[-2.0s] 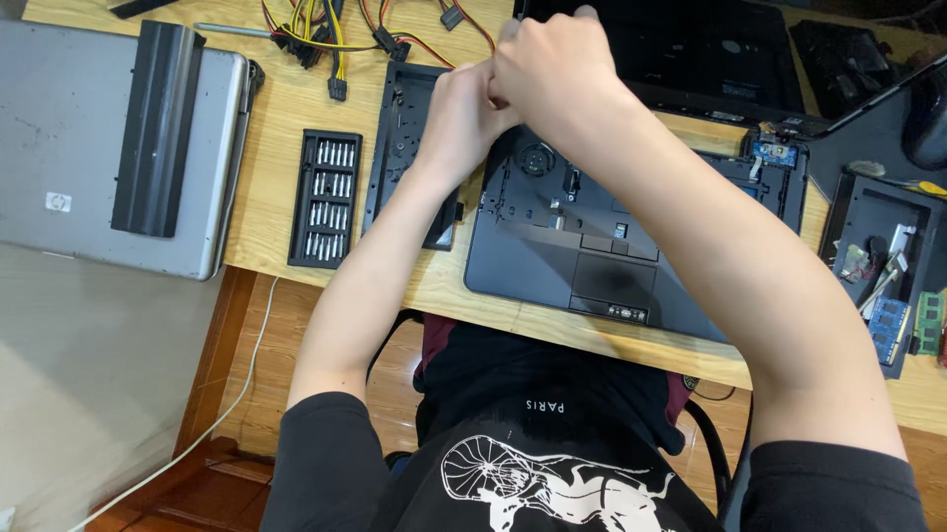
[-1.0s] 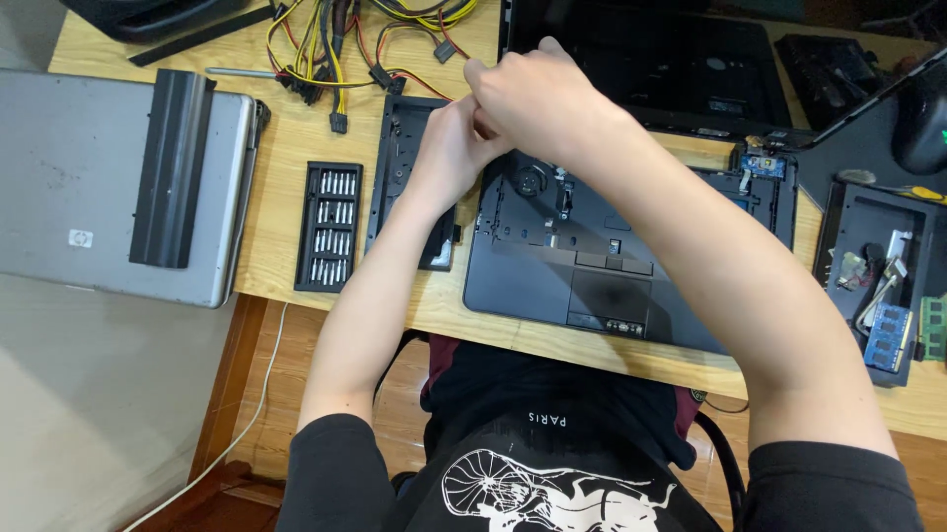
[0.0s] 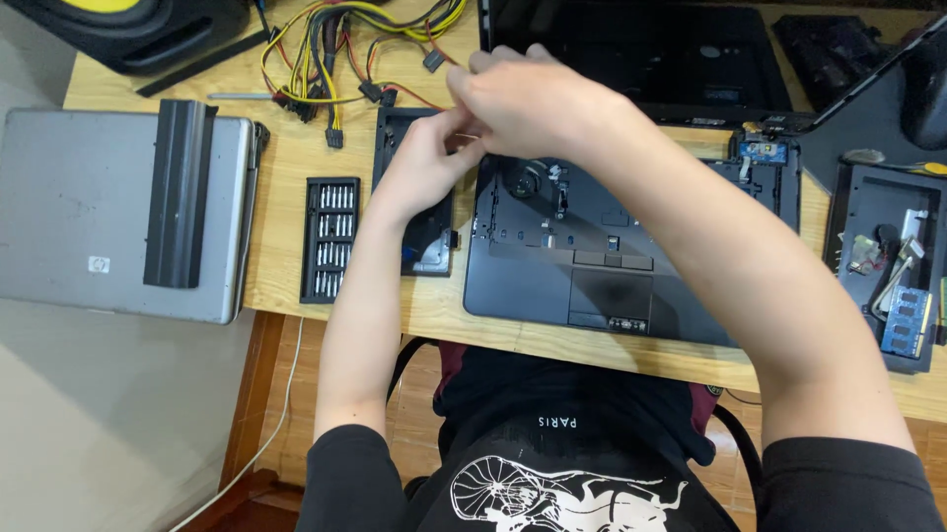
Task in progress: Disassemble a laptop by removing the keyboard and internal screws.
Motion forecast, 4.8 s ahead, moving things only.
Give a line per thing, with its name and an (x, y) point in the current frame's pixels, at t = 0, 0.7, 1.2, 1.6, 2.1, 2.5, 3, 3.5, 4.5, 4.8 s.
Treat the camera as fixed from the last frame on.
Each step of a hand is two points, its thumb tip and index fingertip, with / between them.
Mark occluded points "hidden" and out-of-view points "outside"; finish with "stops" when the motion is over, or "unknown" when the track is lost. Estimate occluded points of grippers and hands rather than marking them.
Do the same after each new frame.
black laptop palmrest cover: (629, 242) (629, 242) (629, 242) (629, 242) (629, 242) (629, 242) (629, 242) (629, 242) (618, 224) (619, 226)
slim gray precision screwdriver: hidden hidden (508, 172) (494, 211) (493, 209) (488, 223) (488, 225) (488, 228) (815, 148) (821, 152)
left hand: (487, 146)/(488, 122) (489, 155)/(491, 133) (490, 177)/(493, 129) (492, 201)/(507, 130) (489, 228)/(507, 143) (488, 232)/(504, 142) (492, 235)/(486, 209) (493, 248)/(479, 210) (648, 151)/(646, 136) (635, 148)/(644, 138)
right hand: (477, 136)/(469, 90) (483, 134)/(485, 105) (502, 178)/(505, 168) (497, 210)/(499, 200) (499, 206)/(505, 197) (488, 215)/(506, 205) (469, 226)/(495, 199) (489, 235)/(491, 215) (792, 148)/(786, 127) (801, 144)/(796, 127)

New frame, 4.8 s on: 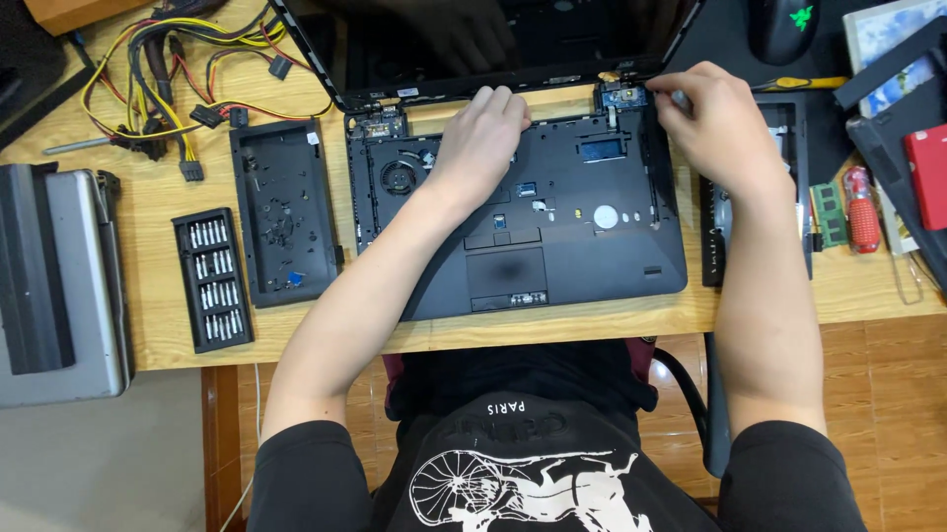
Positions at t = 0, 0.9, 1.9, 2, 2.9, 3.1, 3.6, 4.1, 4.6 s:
slim gray precision screwdriver: (681, 102) (681, 99) (708, 81) (699, 85) (385, 219) (391, 243) (422, 251) (454, 259) (487, 267)
left hand: (512, 131)/(518, 120) (460, 103)/(457, 101) (323, 156)/(353, 144) (323, 155)/(350, 142) (329, 167)/(351, 147) (324, 171)/(354, 148) (341, 188)/(339, 142) (358, 268)/(354, 253) (307, 251)/(294, 245)
right hand: (660, 98)/(654, 81) (645, 110)/(667, 77) (668, 86)/(690, 52) (662, 91)/(684, 59) (365, 227)/(352, 213) (376, 255)/(365, 239) (427, 330)/(407, 257) (457, 331)/(436, 268) (470, 326)/(456, 273)

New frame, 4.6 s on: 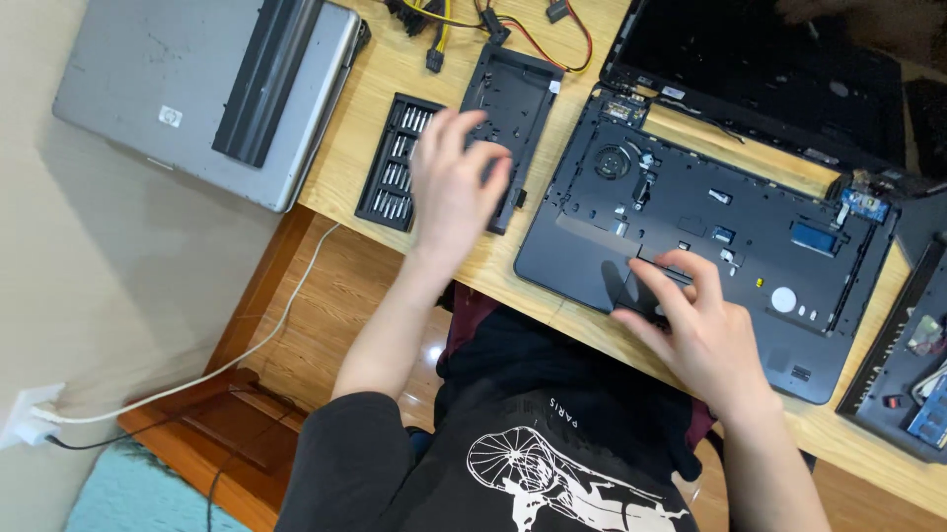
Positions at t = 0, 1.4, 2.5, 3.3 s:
black laptop palmrest cover: (704, 245) (696, 249) (682, 261) (690, 258)
slim gray precision screwdriver: (670, 273) hidden (616, 265) (594, 212)
left hand: (504, 171)/(498, 159) (543, 242)/(544, 212) (534, 229)/(553, 219) (526, 244)/(538, 212)
right hand: (615, 316)/(636, 263) (582, 310)/(599, 232) (570, 292)/(589, 223) (567, 205)/(579, 197)

